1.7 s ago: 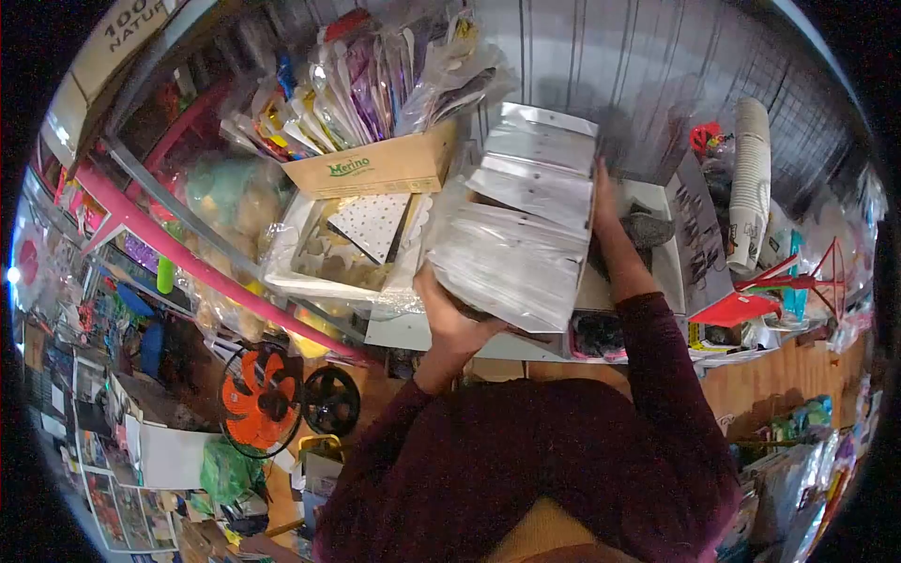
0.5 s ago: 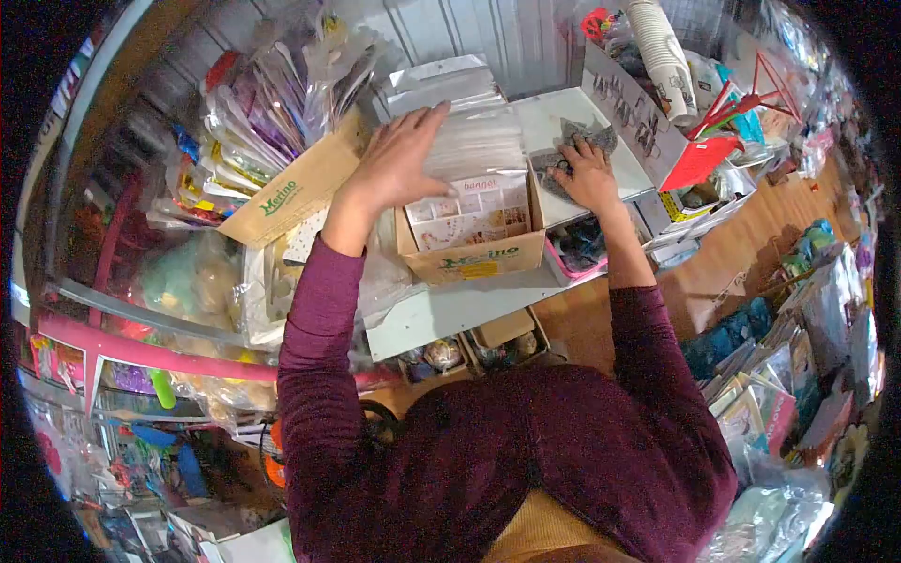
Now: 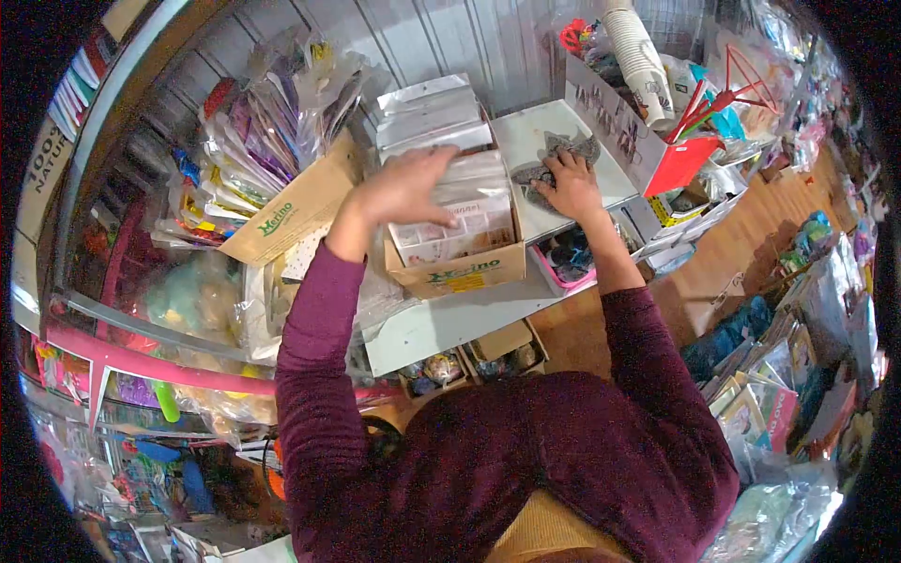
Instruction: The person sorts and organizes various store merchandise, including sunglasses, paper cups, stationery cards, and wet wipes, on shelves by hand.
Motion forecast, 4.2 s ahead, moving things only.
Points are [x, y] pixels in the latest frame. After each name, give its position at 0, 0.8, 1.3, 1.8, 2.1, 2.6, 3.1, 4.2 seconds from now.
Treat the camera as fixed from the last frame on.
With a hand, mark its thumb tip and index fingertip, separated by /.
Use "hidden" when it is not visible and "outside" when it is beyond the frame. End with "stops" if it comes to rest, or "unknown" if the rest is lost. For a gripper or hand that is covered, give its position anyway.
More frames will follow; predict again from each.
open brown Merino cardboard box: [450, 225] [450, 225] [450, 225] [480, 240] [484, 248] [478, 216] [474, 218] [474, 224]
gray cleaning cloth: [559, 162] [558, 167] [565, 162] [534, 253] [537, 247] stops
thick stack of banner packets: [453, 204] [447, 198] [480, 213] [488, 198] [472, 141] [256, 222] [275, 268] [272, 279]
left hand: [447, 218]/[449, 151] [432, 174]/[441, 152] [463, 181]/[471, 166] [470, 177]/[477, 159] [441, 104]/[444, 79] [192, 254]/[203, 241] [225, 305]/[229, 296] [209, 294]/[214, 294]
right hand: [537, 184]/[549, 157] [540, 186]/[550, 163] [547, 182]/[555, 163] [534, 261]/[541, 230] [536, 257]/[550, 232] [529, 261]/[537, 229] [528, 262]/[536, 231] [532, 259]/[534, 224]

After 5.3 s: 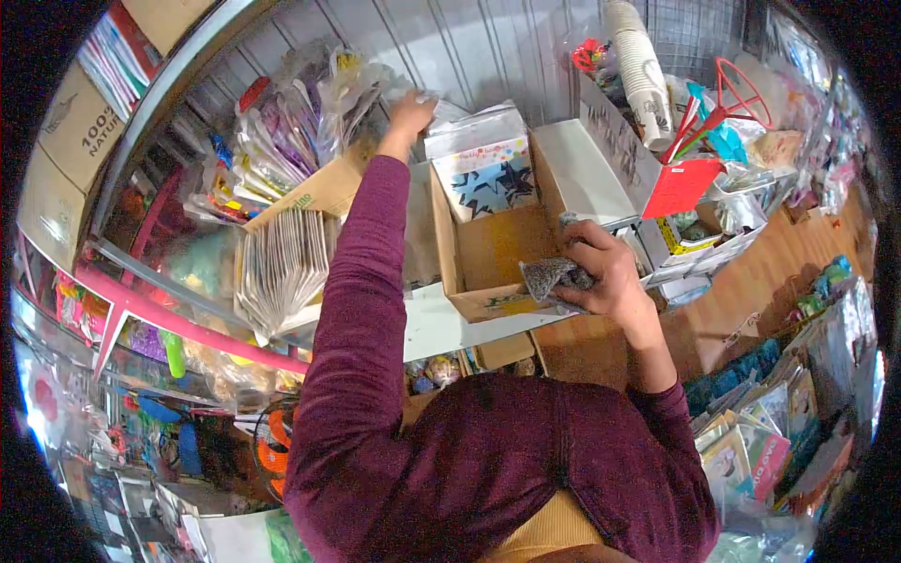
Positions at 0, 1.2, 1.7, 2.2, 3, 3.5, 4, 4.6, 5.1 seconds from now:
open brown Merino cardboard box: [500, 239] [503, 243] [497, 235] [496, 224] [483, 205] [517, 222] [809, 283] [760, 301] [637, 267]
gray cleaning cloth: [555, 279] [553, 279] [551, 278] [548, 293] [532, 298] [616, 313] [712, 406] [663, 442] [638, 414]
small bunch of banner packets: [476, 144] [489, 172] [496, 181] [484, 175] [315, 184] [327, 203] [344, 199] [342, 204] [297, 244]
left hand: [434, 95]/[416, 88] [483, 141]/[472, 77] [500, 182]/[492, 134] [475, 158]/[465, 143] [279, 184]/[258, 178] [300, 228]/[285, 220] [314, 220]/[309, 210] [308, 226]/[307, 211] [265, 270]/[263, 254]
right hand: [566, 291]/[572, 258] [564, 293]/[571, 258] [559, 293]/[573, 262] [560, 299]/[557, 271] [548, 299]/[545, 279] [610, 321]/[621, 295] [699, 396]/[699, 382] [632, 461]/[638, 445] [607, 449]/[612, 436]

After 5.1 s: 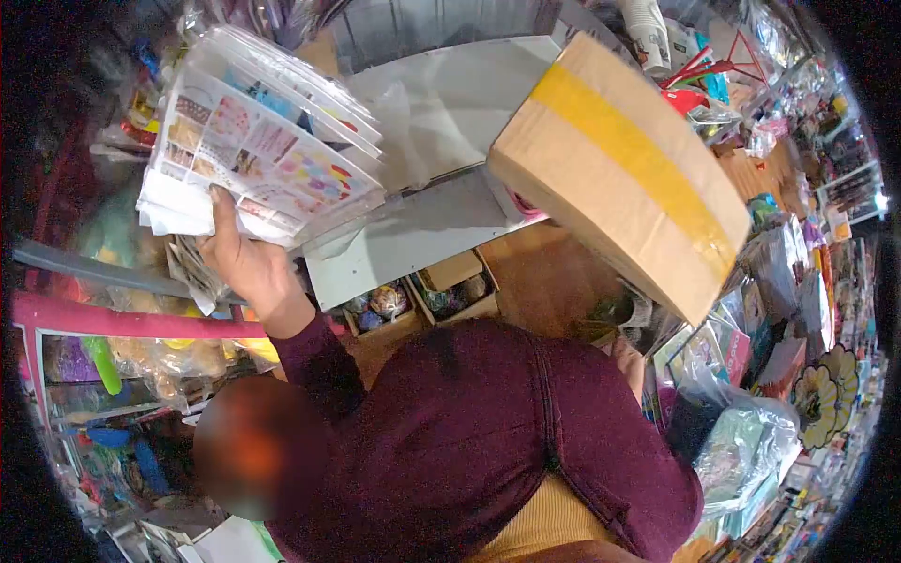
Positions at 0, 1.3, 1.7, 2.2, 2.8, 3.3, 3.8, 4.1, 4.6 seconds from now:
open brown Merino cardboard box: [619, 176] [544, 60] stops
gray cleaning cloth: [633, 312] [622, 83] [635, 106] [473, 112] [438, 67] [435, 76] [399, 136] [441, 68] [467, 70]
small bunch of banner packets: [260, 148] [345, 191] [426, 118] [407, 109] [419, 125] [421, 122] [444, 103] [418, 125] [434, 112]
left hand: [220, 189]/[208, 171] [308, 238]/[295, 219] [403, 128]/[395, 120] [405, 132]/[390, 122] [412, 146]/[393, 138] [448, 139]/[398, 139] [405, 161]/[393, 153] [409, 158]/[405, 159] [437, 134]/[425, 129]
right hand: [611, 349]/[610, 337] [626, 101]/[633, 76] [633, 115]/[639, 82] [484, 141]/[463, 98] [436, 86]/[427, 57] [442, 91]/[435, 62] [427, 156]/[398, 135] [433, 104]/[419, 77] [472, 85]/[470, 54]

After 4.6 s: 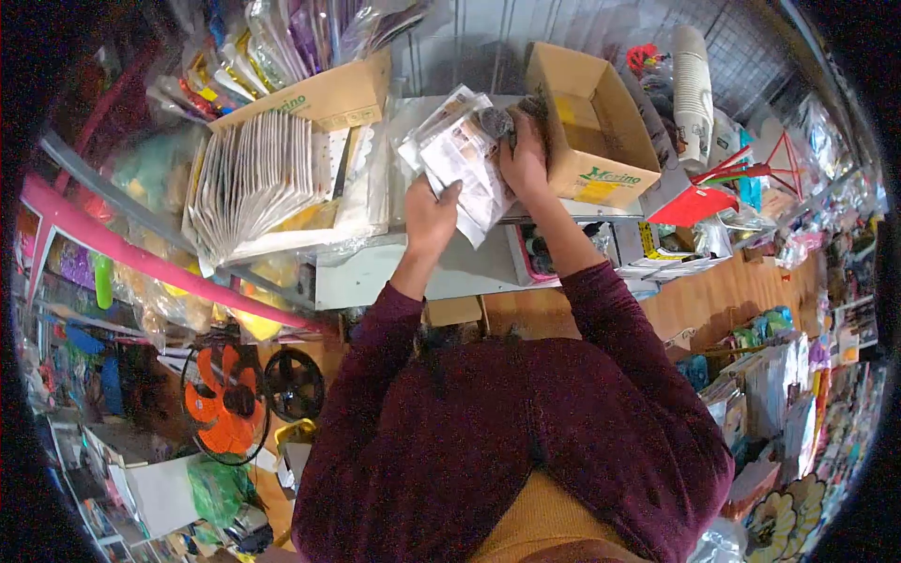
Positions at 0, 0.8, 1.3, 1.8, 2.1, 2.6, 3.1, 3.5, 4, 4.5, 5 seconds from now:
gray cleaning cloth: [504, 124] [486, 171] [541, 178] [457, 146] [474, 153] [509, 175] [505, 160] [496, 157] [500, 158] [496, 159] [502, 155]
banner packet with photo grid: hidden [433, 55] [433, 89] [479, 176] [476, 186] [517, 117] [621, 69] [580, 64] [581, 74] [581, 85] [575, 82]
left hand: [456, 180]/[447, 172] [420, 82]/[414, 73] [384, 141]/[382, 122] [438, 203]/[446, 193] [441, 207]/[448, 199] [452, 73]/[478, 60] [613, 21]/[619, 12] [576, 24]/[584, 23] [586, 41]/[589, 41] [583, 52]/[601, 34] [477, 80]/[451, 62]
right hand: [505, 139]/[510, 108] [494, 208]/[482, 172] [543, 202]/[539, 158] [458, 180]/[449, 141] [480, 173]/[479, 135] [511, 185]/[515, 151] [508, 179]/[516, 152] [506, 184]/[510, 157] [512, 178]/[517, 153] [500, 189]/[510, 156] [503, 183]/[513, 153]

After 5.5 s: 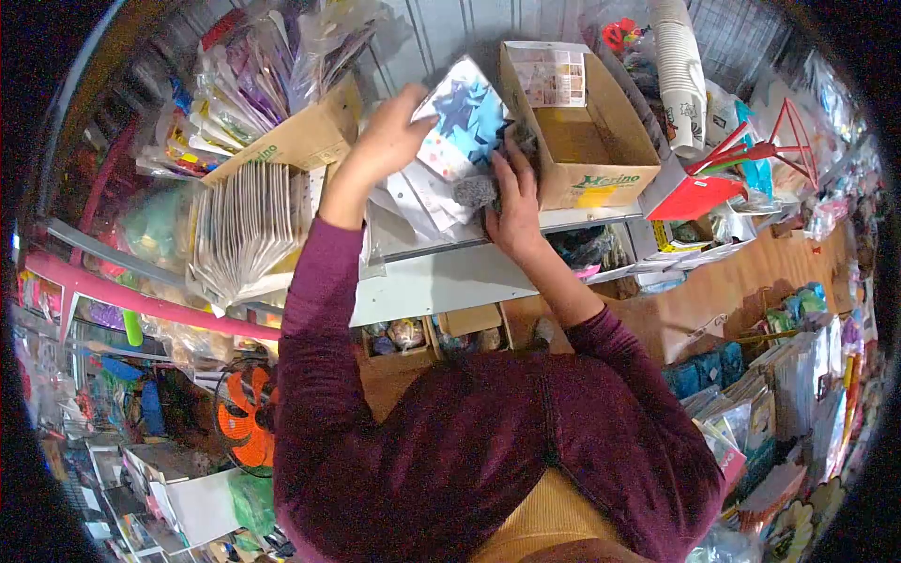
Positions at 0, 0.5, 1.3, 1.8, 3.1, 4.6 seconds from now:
gray cleaning cloth: [481, 186] [441, 180] [499, 168] [473, 173] [526, 139] [556, 248]
blue star garland packet: [462, 118] [437, 176] [413, 201] [450, 167] [430, 197] [558, 38]
left hand: [433, 121]/[426, 99] [412, 213]/[412, 182] [384, 236]/[398, 211] [451, 186]/[462, 176] [438, 253]/[446, 209] [534, 10]/outside
right hand: [493, 204]/[496, 155] [453, 202]/[441, 158] [490, 193]/[497, 140] [463, 203]/[468, 163] [490, 157]/[502, 134] [556, 267]/[563, 220]

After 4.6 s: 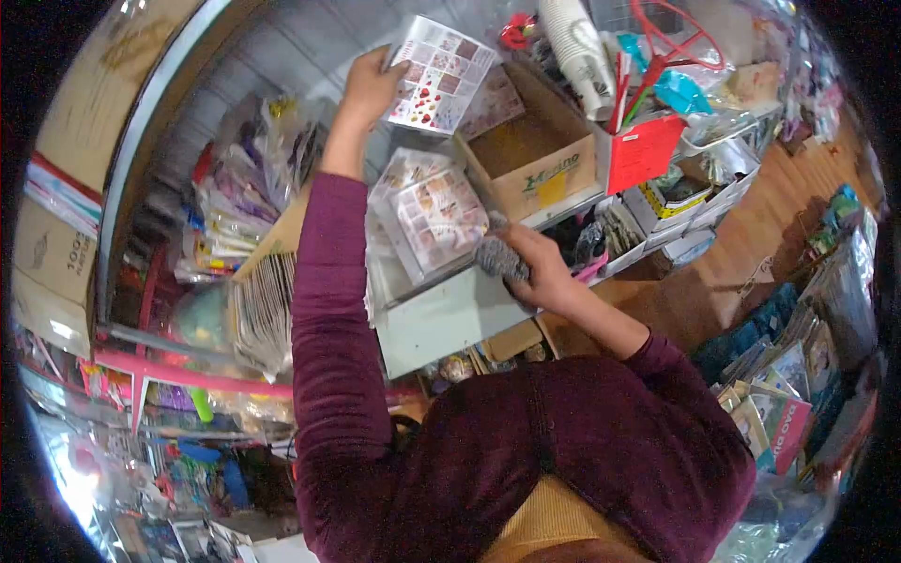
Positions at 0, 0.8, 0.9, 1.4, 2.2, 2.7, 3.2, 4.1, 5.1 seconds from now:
gray cleaning cloth: [500, 258] [512, 263] [508, 267] [510, 265] [435, 237] [421, 260] [466, 241] [459, 259] [498, 205]
blue star garland packet: [438, 76] [484, 92] [488, 97] [482, 103] stops
banner packet with photo grid: [441, 218] [441, 218] [441, 218] [441, 218] [439, 231] [466, 240] [443, 268] [435, 290] [361, 243]
left hand: [407, 64]/[400, 52] [468, 66]/[472, 53] [474, 73]/[478, 55] [452, 84]/[436, 46] [412, 256]/[411, 245] [428, 270]/[424, 264] [425, 287]/[421, 278] [423, 307]/[419, 298] [342, 267]/[330, 253]
right hand: [510, 274]/[495, 232] [522, 277]/[512, 243] [519, 278]/[508, 245] [518, 275]/[503, 239] [456, 251]/[426, 219] [444, 278]/[413, 251] [488, 256]/[465, 224] [479, 261]/[457, 231] [496, 227]/[475, 193]

